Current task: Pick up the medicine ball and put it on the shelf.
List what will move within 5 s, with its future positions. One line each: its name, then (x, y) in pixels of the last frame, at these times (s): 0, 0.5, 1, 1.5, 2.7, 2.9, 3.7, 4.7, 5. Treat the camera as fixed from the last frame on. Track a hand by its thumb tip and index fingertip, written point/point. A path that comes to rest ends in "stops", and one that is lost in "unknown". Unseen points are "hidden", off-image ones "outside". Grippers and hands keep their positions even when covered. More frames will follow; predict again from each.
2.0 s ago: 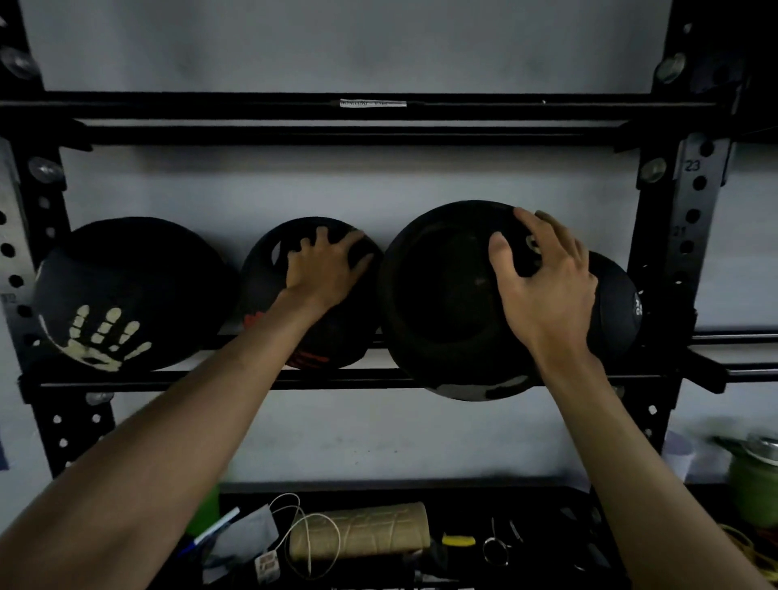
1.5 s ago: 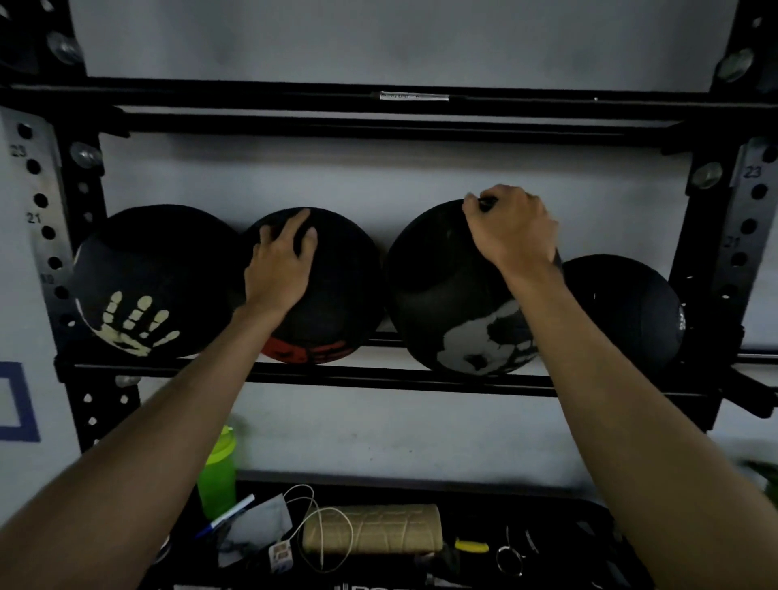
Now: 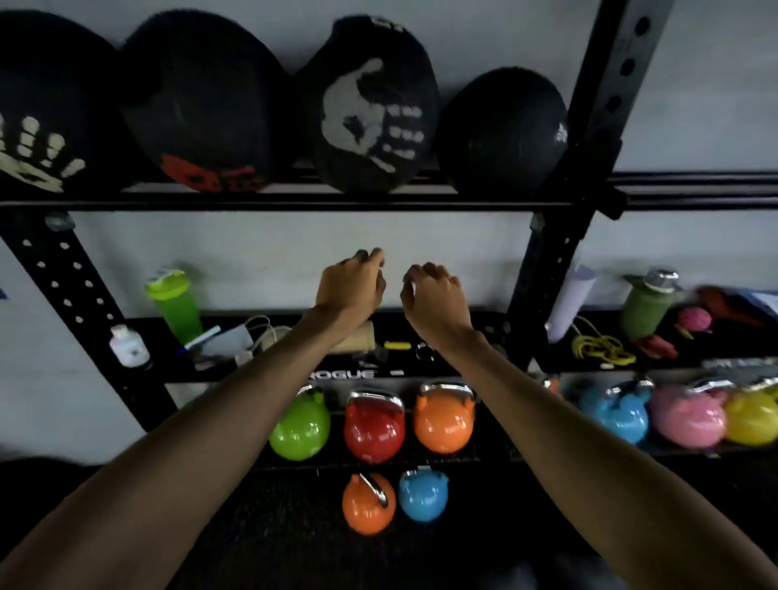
small black ribbed slam ball: hidden (509, 578) (509, 578) (509, 578) (550, 563) (589, 532) outside outside outside
left hand: (381, 285)/(383, 275) (508, 512)/(498, 510) (550, 558)/(546, 567) (519, 567)/(512, 572) (530, 518)/(511, 531) (563, 483)/(543, 493) (758, 383)/(689, 399) outside/(746, 76) outside/(740, 64)
right hand: (415, 292)/(415, 290) (557, 522)/(561, 530) (605, 585)/outside (558, 585)/outside (580, 535)/(579, 568) (629, 499)/(625, 544) outside outside outside

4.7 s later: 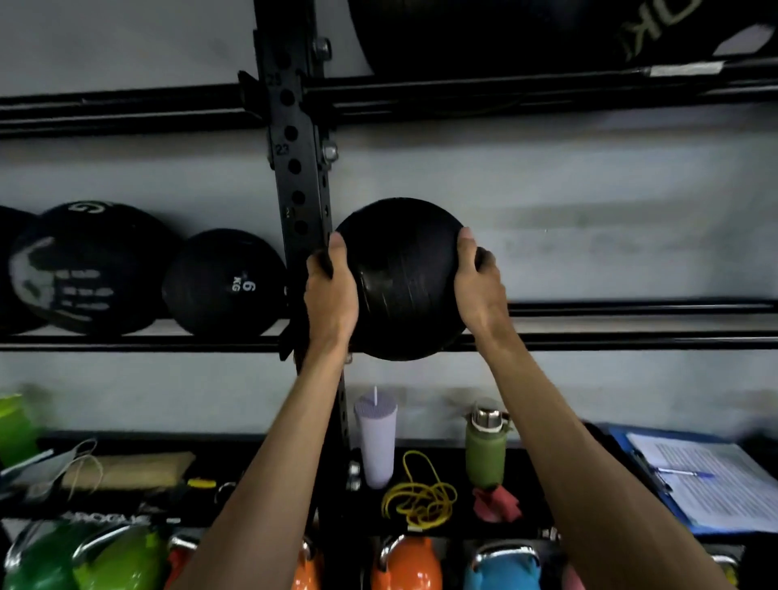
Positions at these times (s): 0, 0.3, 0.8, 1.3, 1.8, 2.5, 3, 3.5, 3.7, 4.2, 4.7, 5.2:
medium black stitched medicine ball: outside outside outside outside outside outside outside outside outside outside outside (681, 474)
left hand: (331, 237)/(328, 244) (369, 249)/(352, 230) (403, 249)/(398, 232) (410, 379)/(414, 362) outside outside outside outside outside outside outside (568, 450)/(494, 439)
right hand: (469, 231)/(467, 244) (424, 254)/(449, 237) (433, 260)/(455, 251) (453, 385)/(450, 372) outside outside outside outside outside outside outside outside

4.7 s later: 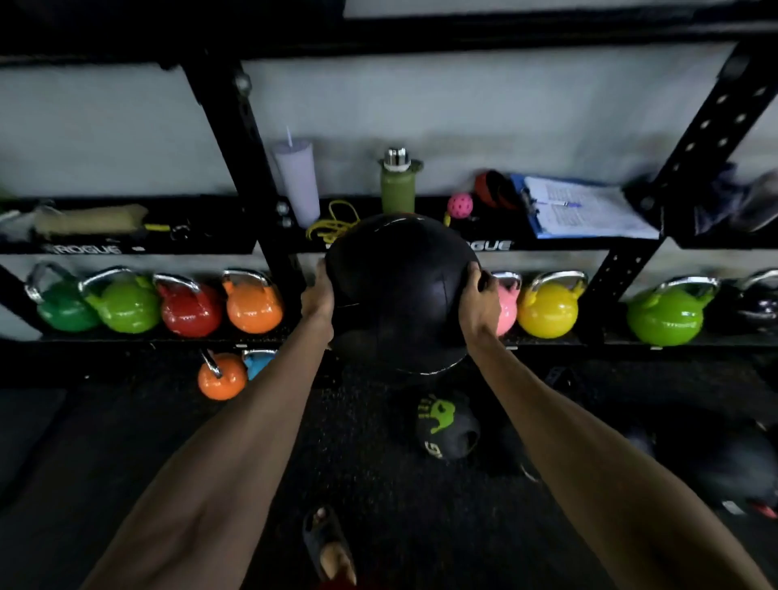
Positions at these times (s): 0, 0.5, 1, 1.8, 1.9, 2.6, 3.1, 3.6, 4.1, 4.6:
medium black stitched medicine ball: (400, 294) (427, 70) outside outside outside outside outside stops
left hand: (320, 246)/(329, 277) outside/(297, 66) outside outside outside outside (428, 201)/(425, 196) (435, 357)/(430, 357) (421, 401)/(419, 402) (420, 393)/(424, 404)
right hand: (479, 259)/(479, 267) outside outside outside outside outside (469, 209)/(461, 210) (475, 353)/(471, 352) (470, 402)/(475, 399) (465, 403)/(469, 415)

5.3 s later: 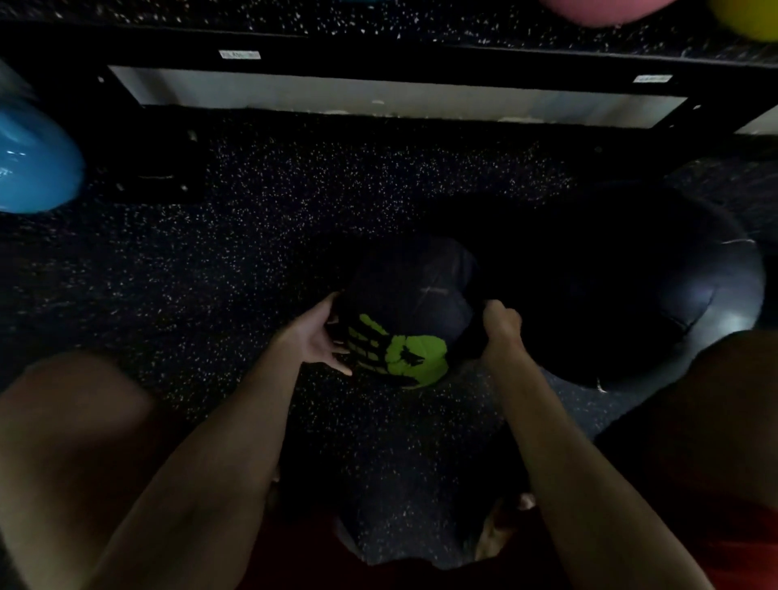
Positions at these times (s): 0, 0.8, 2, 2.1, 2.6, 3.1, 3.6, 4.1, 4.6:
black medicine ball with green handprint: (407, 311) (456, 296) hidden hidden hidden hidden hidden hidden hidden
left hand: (347, 283)/(356, 314) (325, 267)/(362, 280) unknown
right hand: (482, 310)/(480, 315) (538, 277)/(527, 279) unknown

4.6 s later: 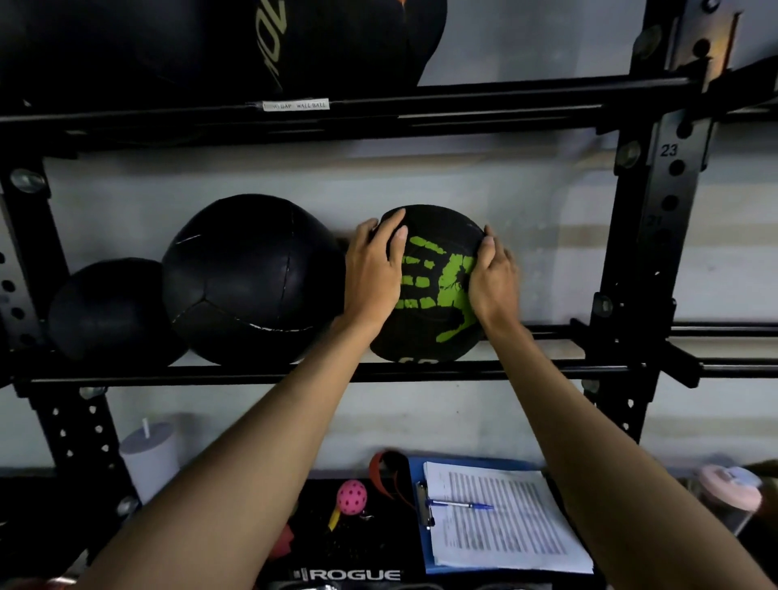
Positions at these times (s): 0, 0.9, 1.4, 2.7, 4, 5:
left hand: (403, 228)/(399, 210) (392, 440)/(397, 424) outside outside outside outside
right hand: (490, 239)/(487, 227) (476, 431)/(471, 427) outside outside outside outside

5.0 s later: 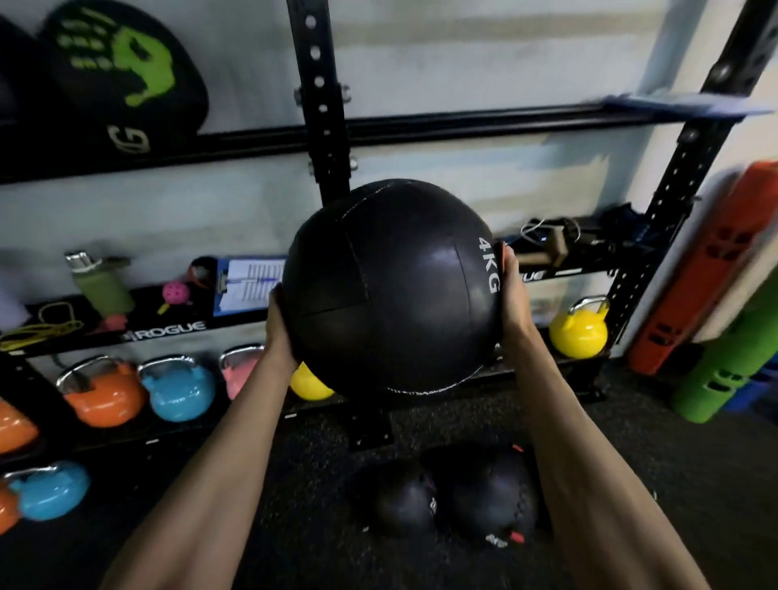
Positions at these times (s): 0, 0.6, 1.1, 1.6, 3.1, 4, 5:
large black 4KG wall ball: (393, 290) (415, 97) (421, 33) (431, 26) (435, 47) hidden hidden
left hand: (285, 283)/(310, 282) (289, 94)/(312, 102) (302, 8)/(326, 27) outside (437, 181)/(437, 168) (419, 456)/(415, 459) (376, 509)/(392, 512)
right hand: (502, 245)/(478, 251) (549, 28)/(502, 53) outside outside (482, 172)/(480, 161) (457, 452)/(455, 455) (408, 453)/(410, 459)

